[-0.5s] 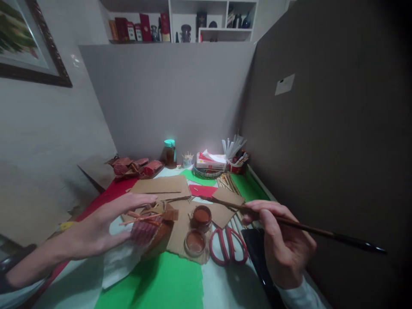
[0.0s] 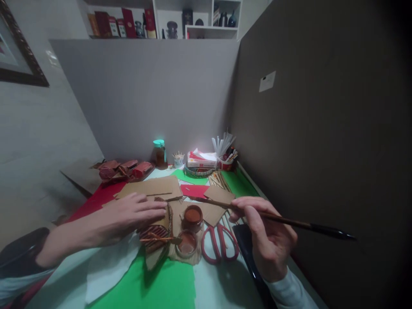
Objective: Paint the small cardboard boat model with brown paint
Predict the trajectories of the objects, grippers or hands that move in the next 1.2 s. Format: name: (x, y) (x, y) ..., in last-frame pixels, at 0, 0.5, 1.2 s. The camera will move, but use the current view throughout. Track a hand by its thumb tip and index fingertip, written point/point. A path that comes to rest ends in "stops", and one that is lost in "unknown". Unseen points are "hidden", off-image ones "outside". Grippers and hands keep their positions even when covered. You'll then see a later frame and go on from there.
long dark-handled paintbrush: (274, 218) (273, 218) (285, 205)
left hand: (139, 218)/(168, 215) (149, 215)/(174, 219) (134, 223)/(165, 208)
right hand: (248, 204)/(237, 210) (247, 205)/(238, 211) (272, 193)/(262, 199)

